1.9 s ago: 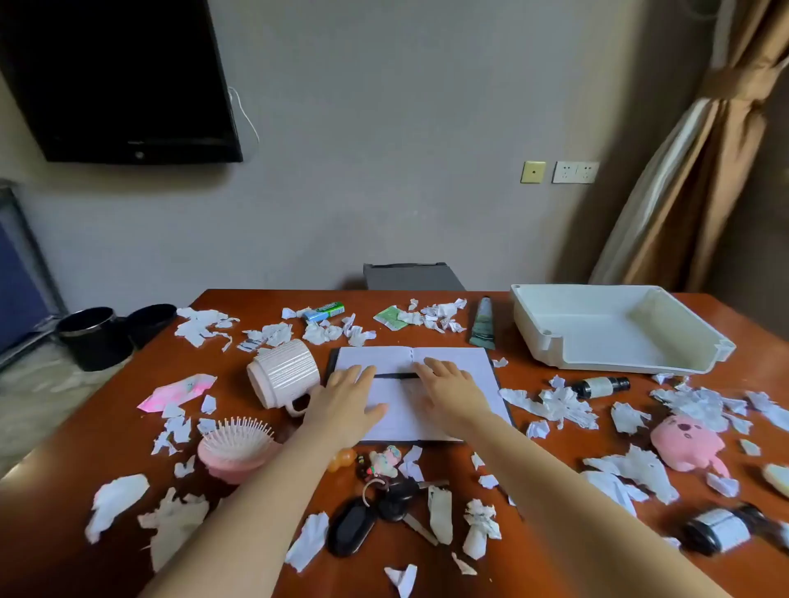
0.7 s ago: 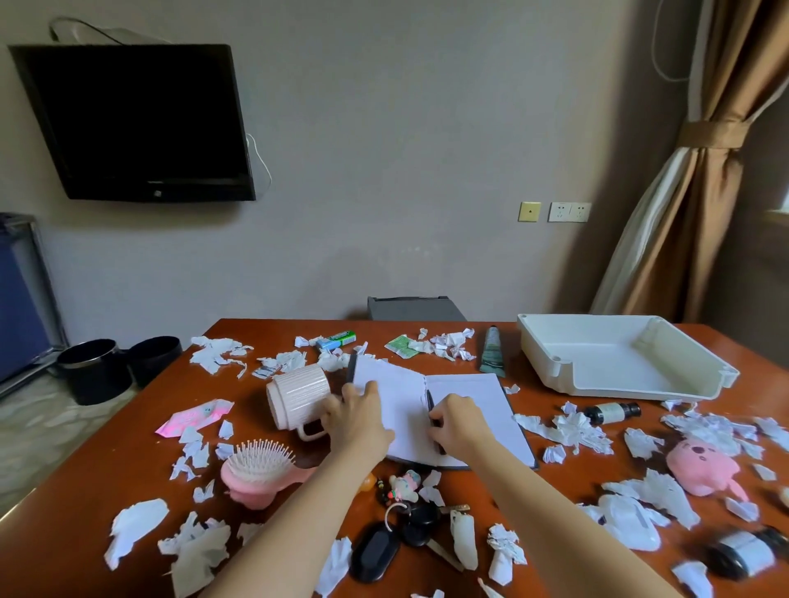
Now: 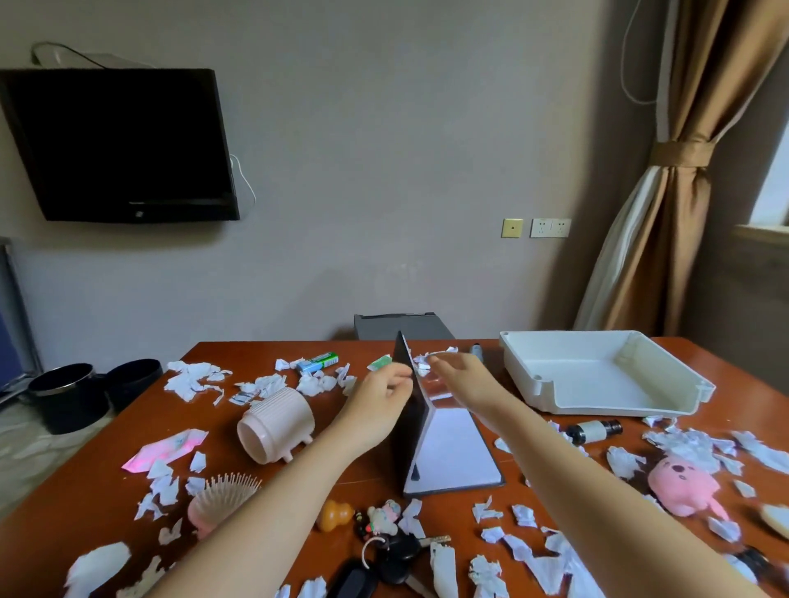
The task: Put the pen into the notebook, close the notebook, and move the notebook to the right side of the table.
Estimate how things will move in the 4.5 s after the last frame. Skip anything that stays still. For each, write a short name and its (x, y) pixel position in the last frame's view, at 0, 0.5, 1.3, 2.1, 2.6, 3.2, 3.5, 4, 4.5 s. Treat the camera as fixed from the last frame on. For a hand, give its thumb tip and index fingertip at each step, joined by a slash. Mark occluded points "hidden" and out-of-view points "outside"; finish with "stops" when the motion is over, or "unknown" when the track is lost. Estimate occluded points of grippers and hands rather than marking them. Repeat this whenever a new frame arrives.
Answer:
black notebook: (438, 428) (425, 429) (425, 434) (460, 402) (649, 405) outside outside (764, 475) (762, 466)
left hand: (409, 376)/(412, 358) (446, 449)/(432, 409) (436, 454)/(379, 408) (474, 403)/(430, 360) (723, 437)/(646, 377) outside outside outside outside
right hand: (428, 359)/(424, 363) (463, 426)/(458, 401) (448, 444)/(451, 426) (495, 397)/(498, 388) (772, 416)/(763, 381) outside outside outside outside

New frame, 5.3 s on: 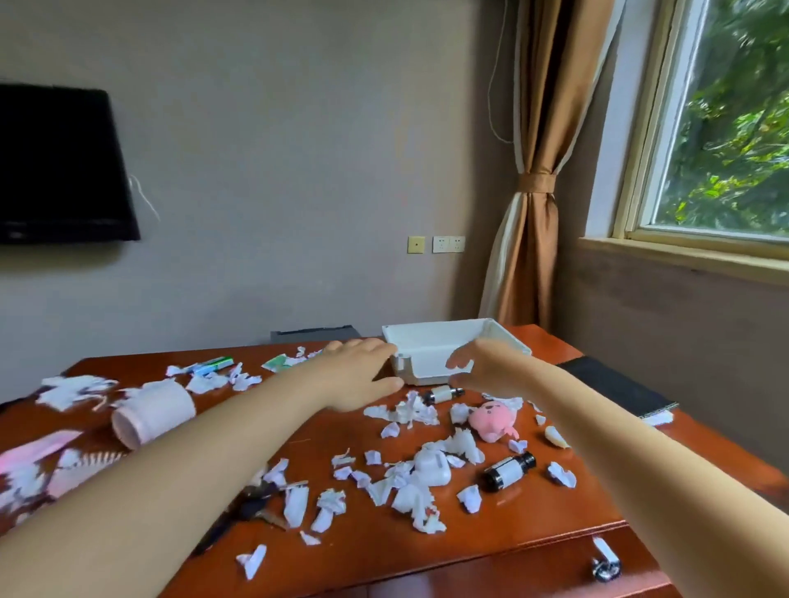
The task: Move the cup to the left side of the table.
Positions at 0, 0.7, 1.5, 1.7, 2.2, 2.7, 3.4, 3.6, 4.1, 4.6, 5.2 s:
pale pink ribbed mug: (154, 413) (154, 413) (158, 423) (162, 421) (169, 425) (171, 424) (157, 411) (95, 395) outside outside outside
left hand: (404, 377)/(401, 337) (130, 404)/(118, 371) (162, 406)/(145, 401) (159, 414)/(151, 392) (170, 428)/(158, 390) (175, 421)/(177, 375) (164, 409)/(155, 369) (106, 392)/(85, 359) outside (5, 423)/outside (11, 426)/(32, 397)
right hand: (448, 376)/(441, 359) (231, 396)/(239, 387) (173, 410)/(179, 412) (174, 410)/(179, 410) (179, 403)/(170, 398) (204, 401)/(205, 399) (201, 375)/(190, 386) (137, 357)/(132, 364) outside (29, 390)/(11, 401) (72, 396)/(62, 400)

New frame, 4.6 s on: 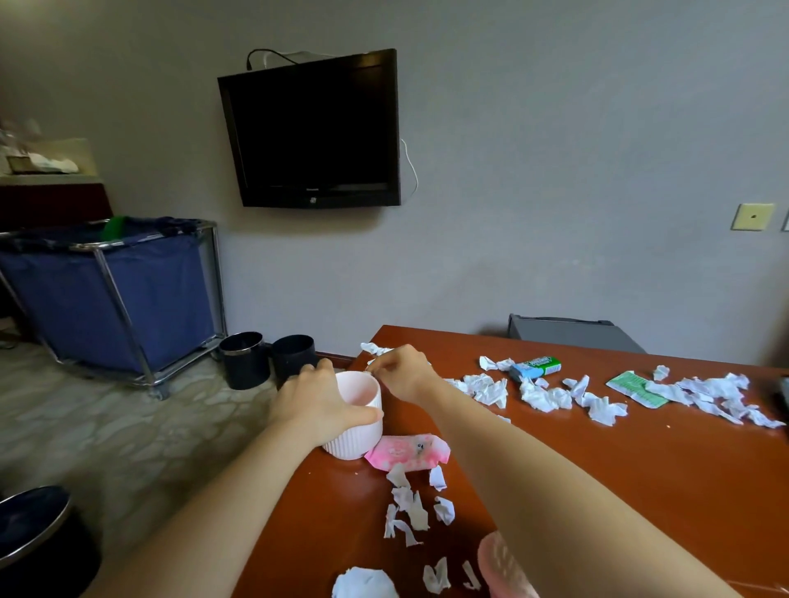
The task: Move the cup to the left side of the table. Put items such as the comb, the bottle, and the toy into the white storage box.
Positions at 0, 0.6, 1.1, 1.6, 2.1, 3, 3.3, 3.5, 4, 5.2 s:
pink hairbrush: (503, 566) (503, 566) (524, 577) (538, 526) (551, 518) (553, 507) (556, 505) (580, 482) outside outside
pink tissue packet: (407, 451) (407, 451) (407, 451) (445, 471) (450, 482) (458, 479) (484, 461) (509, 433) outside outside
left hand: (380, 408)/(329, 370) (418, 436)/(423, 393) (435, 501)/(449, 445) (444, 471)/(443, 432) (467, 473)/(438, 426) (470, 475)/(429, 413) (463, 468)/(453, 399) (489, 440)/(478, 395) outside outside
right hand: (385, 367)/(368, 374) (475, 409)/(453, 406) outside/(488, 537) (538, 565)/(528, 491) (539, 525)/(506, 449) (543, 510)/(528, 442) (539, 502)/(529, 446) (566, 470)/(574, 423) outside outside

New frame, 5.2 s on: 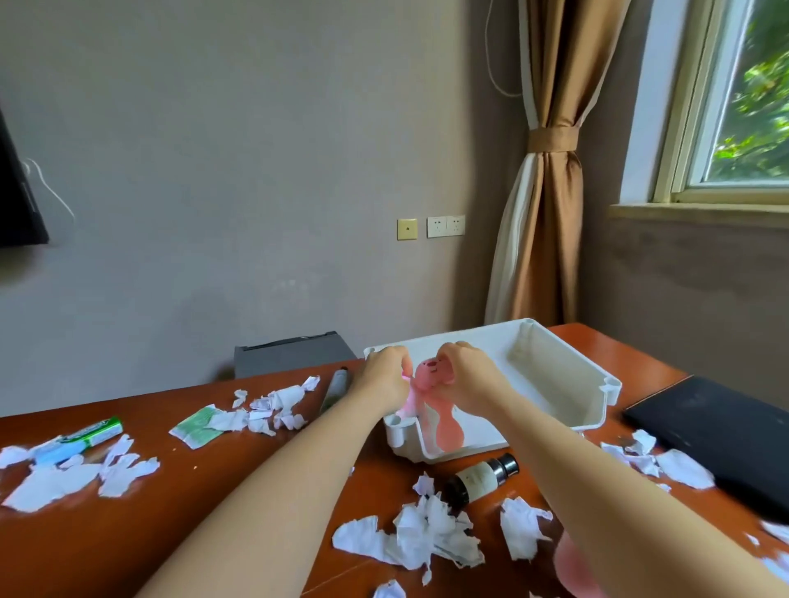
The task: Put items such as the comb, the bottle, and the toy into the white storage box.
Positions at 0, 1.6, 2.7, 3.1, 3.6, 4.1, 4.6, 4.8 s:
pink tissue packet: (406, 395) hidden hidden hidden (400, 413) stops
small white case: hidden outside (451, 592) (414, 432) (401, 362) hidden hidden hidden
dark bottle with white label: hidden outside (567, 494) (496, 397) (454, 330) (422, 355) stops
left hand: (391, 378)/(414, 377) outside (457, 543)/(467, 513) (410, 415)/(419, 401) (401, 360)/(404, 357) (395, 369)/(395, 361) (398, 369)/(401, 365) (409, 362)/(411, 353)
right hand: (427, 389)/(442, 374) outside (564, 443)/(548, 414) (501, 368)/(494, 349) (462, 314)/(455, 306) (424, 353)/(412, 343) (432, 346)/(424, 331) (452, 344)/(444, 335)

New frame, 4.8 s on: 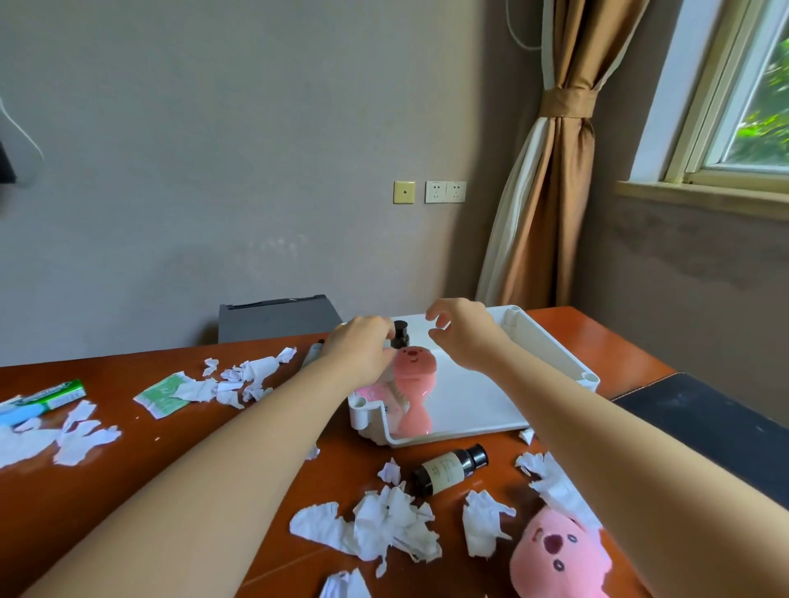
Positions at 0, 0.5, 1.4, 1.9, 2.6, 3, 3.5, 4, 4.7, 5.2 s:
dark spray bottle with pale green label: (446, 471) (446, 471) (459, 478) (437, 529) (423, 514) (439, 440) (452, 381) (443, 399) stops
pink plush toy: (560, 556) (560, 556) outside outside (539, 469) (529, 412) (494, 377) (477, 399) (477, 403) (477, 407)
left hand: (388, 343)/(391, 332) (427, 415)/(433, 387) (456, 477)/(445, 463) (435, 538)/(464, 506) (449, 470)/(442, 433) (460, 409)/(457, 369) (462, 364)/(462, 358) (446, 377)/(443, 370) (444, 378)/(441, 378) (489, 386)/(477, 343)
right hand: (434, 326)/(427, 315) (491, 420)/(470, 401) outside/(505, 573) outside/(519, 595) (518, 515)/(509, 422) (525, 455)/(489, 368) (494, 404)/(479, 344) (481, 414)/(450, 375) (457, 367)/(451, 361) (509, 413)/(505, 390)

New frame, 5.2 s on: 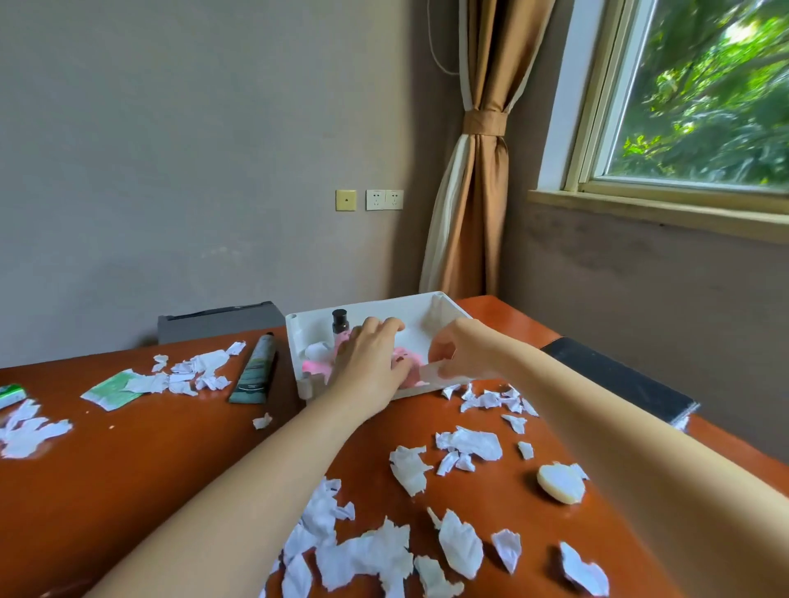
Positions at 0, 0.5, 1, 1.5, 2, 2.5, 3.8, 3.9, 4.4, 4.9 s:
round cream puff: (561, 483) (561, 483) (551, 479) (439, 392) (370, 327) (376, 331) (489, 318) (479, 324) (458, 353) (456, 365)
green cream tube: (255, 370) (255, 370) (255, 370) (255, 370) (262, 369) (264, 372) (425, 309) (431, 313) (432, 353) (435, 352)
left hand: (411, 348)/(402, 317) (468, 486)/(458, 453) (466, 495)/(460, 450) (291, 405)/(286, 388) (265, 366)/(245, 351) (264, 379)/(252, 368) (429, 299)/(408, 290) (436, 301)/(412, 290) (423, 327)/(403, 300) (429, 369)/(424, 350)
right hand: (429, 370)/(428, 355) (545, 477)/(523, 444) (539, 470)/(526, 446) (426, 393)/(423, 377) (359, 332)/(359, 311) (362, 338)/(360, 310) (477, 331)/(472, 305) (470, 333)/(464, 314) (457, 351)/(445, 336) (452, 359)/(450, 352)

